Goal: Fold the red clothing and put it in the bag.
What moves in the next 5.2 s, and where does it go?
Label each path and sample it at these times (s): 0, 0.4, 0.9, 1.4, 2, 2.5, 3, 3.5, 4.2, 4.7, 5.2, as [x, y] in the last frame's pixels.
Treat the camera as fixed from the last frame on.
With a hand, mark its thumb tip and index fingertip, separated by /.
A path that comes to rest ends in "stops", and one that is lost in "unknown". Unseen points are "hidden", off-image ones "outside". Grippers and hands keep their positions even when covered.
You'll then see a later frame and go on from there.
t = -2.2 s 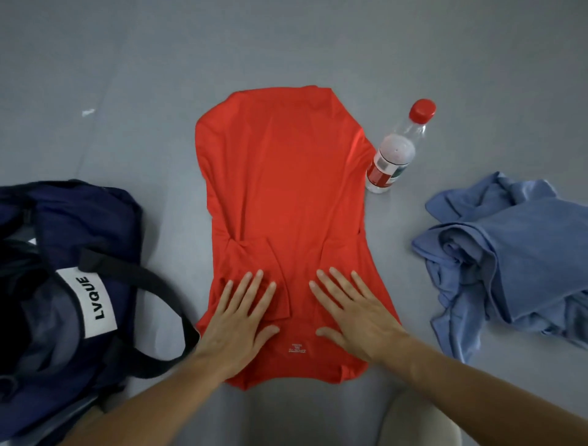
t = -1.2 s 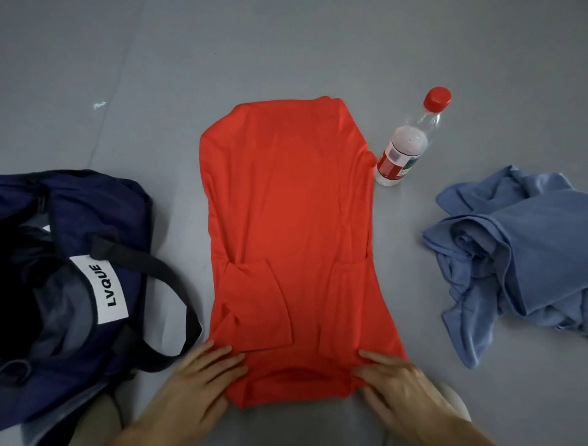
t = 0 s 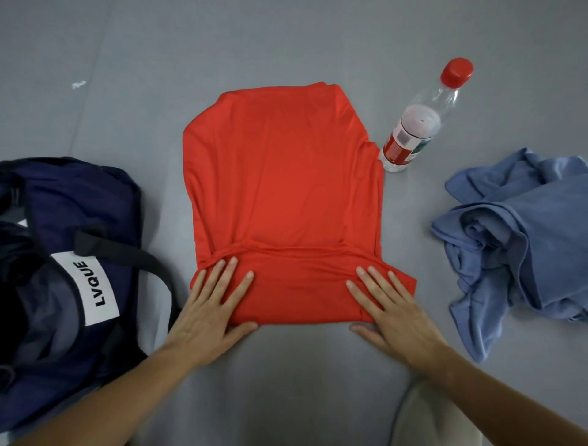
red long-sleeved shirt: [289, 210] [290, 210] [282, 192] [281, 204] [286, 234] [288, 214] [286, 249] [285, 248] [287, 243] [290, 248] [290, 243]
left hand: [253, 321]/[246, 273] [233, 310]/[236, 290] [218, 217]/[207, 216] [249, 274]/[241, 234] [203, 293]/[210, 282] [241, 229]/[246, 201] [221, 301]/[226, 264] [211, 219]/[209, 219] [260, 210]/[259, 174] [286, 312]/[290, 279] [271, 360]/[277, 318]
right hand: [351, 322]/[351, 278] [383, 313]/[368, 292] [376, 221]/[375, 211] [340, 270]/[348, 223] [373, 302]/[365, 281] [334, 243]/[336, 207] [360, 304]/[351, 263] [366, 239]/[358, 225] [305, 344]/[303, 313] [314, 367]/[293, 344] [298, 344]/[291, 333]

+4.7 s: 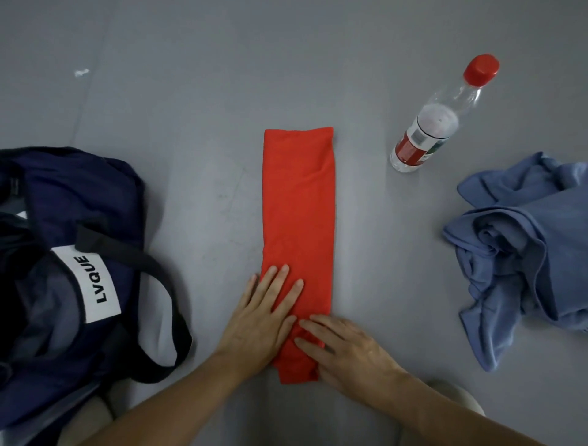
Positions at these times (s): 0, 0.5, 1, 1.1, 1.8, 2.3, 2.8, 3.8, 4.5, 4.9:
red long-sleeved shirt: [299, 248] [298, 243] [300, 214] [302, 212] [301, 207] [283, 216] [282, 212] [304, 235] [302, 232] [293, 257]
left hand: [292, 314]/[297, 280] [276, 363]/[283, 320] [294, 266]/[288, 248] [296, 262]/[286, 240] [288, 288]/[292, 252] [293, 256]/[282, 246] [292, 282]/[285, 231] [292, 243]/[284, 241] [289, 277]/[293, 232] [291, 270]/[285, 255]
right hand: [321, 372]/[299, 347] [305, 348]/[297, 336] [311, 284]/[312, 247] [304, 311]/[304, 262] [319, 287]/[308, 257] [306, 267]/[304, 230] [299, 279]/[300, 225] [314, 265]/[322, 226] [306, 282]/[308, 227] [301, 273]/[311, 252]

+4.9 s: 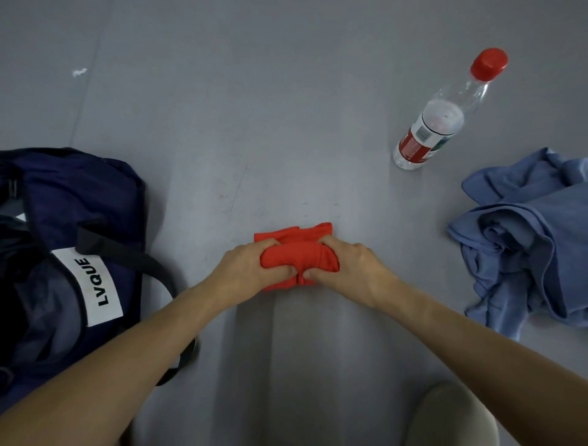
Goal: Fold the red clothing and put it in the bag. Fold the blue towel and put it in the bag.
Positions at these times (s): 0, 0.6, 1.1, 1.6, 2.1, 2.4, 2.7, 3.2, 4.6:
red long-sleeved shirt: [297, 256] [286, 258] [50, 176] [37, 276] [60, 273] [42, 272] [27, 274] stops
blue towel with printed lettering: [551, 244] [551, 244] [551, 244] [551, 244] [551, 244] [551, 244] [551, 244] [551, 244] [338, 317]
left hand: [295, 270]/[288, 254] [280, 230]/[250, 240] [11, 149]/[23, 151] [40, 286]/outside [54, 276]/[21, 254] [66, 290]/[18, 255] [30, 258]/outside [503, 247]/[480, 183] unknown
right hand: [305, 272]/[315, 251] [288, 258]/[295, 246] [8, 192]/[59, 176] [93, 293]/[68, 263] [76, 309]/[63, 278] [106, 316]/[83, 261] [88, 325]/[77, 274] [536, 228]/[537, 178] unknown

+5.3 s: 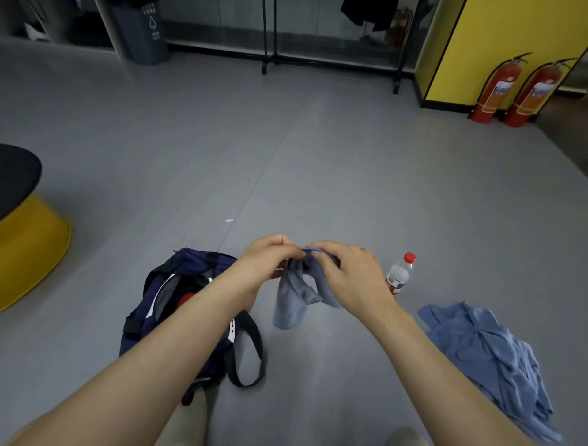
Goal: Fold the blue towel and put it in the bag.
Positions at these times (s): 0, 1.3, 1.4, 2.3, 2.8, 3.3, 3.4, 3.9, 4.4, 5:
blue towel with printed lettering: [301, 287] [318, 296] [312, 296] [296, 284] [299, 304] [306, 299] [310, 298] [324, 305] [338, 259] [358, 218]
left hand: [301, 256]/[302, 255] [314, 251]/[319, 254] [312, 254]/[313, 257] [291, 233]/[294, 236] [319, 254]/[315, 254] [298, 249]/[299, 253] [295, 248]/[295, 253] [282, 256]/[283, 258] [279, 197]/[284, 198] [297, 223]/[303, 218]
right hand: [319, 250]/[305, 248] [319, 261]/[322, 259] [330, 249]/[331, 255] [337, 256]/[337, 258] [325, 261]/[312, 256] [350, 251]/[330, 252] [360, 252]/[345, 258] [379, 261]/[368, 269] [397, 194]/[388, 196] [426, 236]/[415, 225]

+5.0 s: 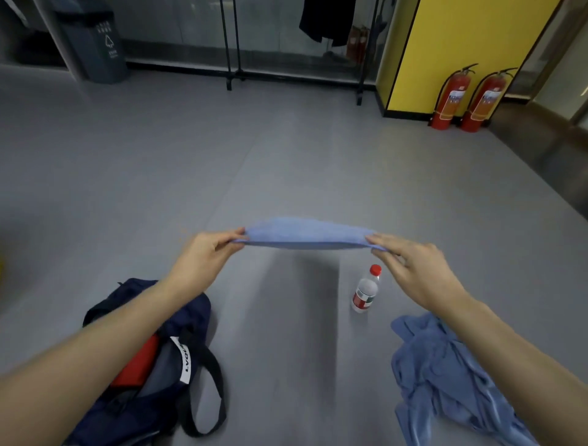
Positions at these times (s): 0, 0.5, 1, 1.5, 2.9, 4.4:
blue towel with printed lettering: [308, 235] [303, 321] [295, 348] [294, 330] [292, 370] [297, 383]
left hand: [239, 245]/[246, 239] [250, 397]/[256, 384] [255, 418]/[253, 431] [272, 281]/[275, 271] [250, 306]/[252, 308] [279, 346]/[279, 326]
right hand: [379, 250]/[368, 238] [343, 419]/[334, 401] [315, 407]/[314, 399] [320, 286]/[323, 276] [333, 324]/[331, 326] [324, 357]/[326, 336]

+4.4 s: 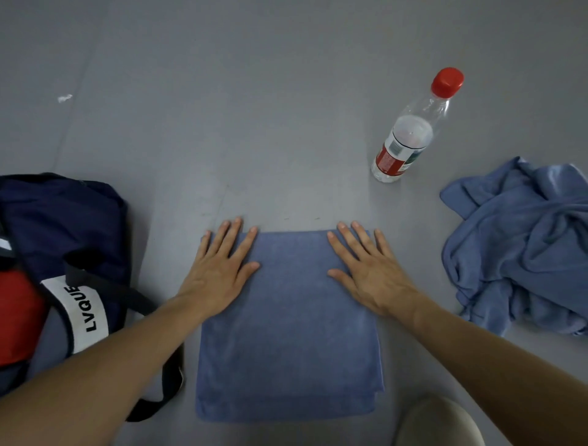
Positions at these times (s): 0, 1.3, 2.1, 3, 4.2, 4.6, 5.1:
blue towel with printed lettering: [290, 324] [289, 325] [292, 317] [279, 316] [276, 285] [271, 276] [271, 275]
left hand: [254, 259]/[251, 226] [254, 333]/[254, 313] [237, 285]/[242, 267] [257, 309]/[246, 289] [275, 293]/[284, 284] [288, 305]/[288, 286] [281, 334]/[278, 288]
right hand: [332, 266]/[333, 231] [323, 341]/[322, 313] [352, 285]/[346, 271] [331, 326]/[313, 311] [295, 324]/[308, 331] [296, 324]/[293, 292] [303, 327]/[288, 293]

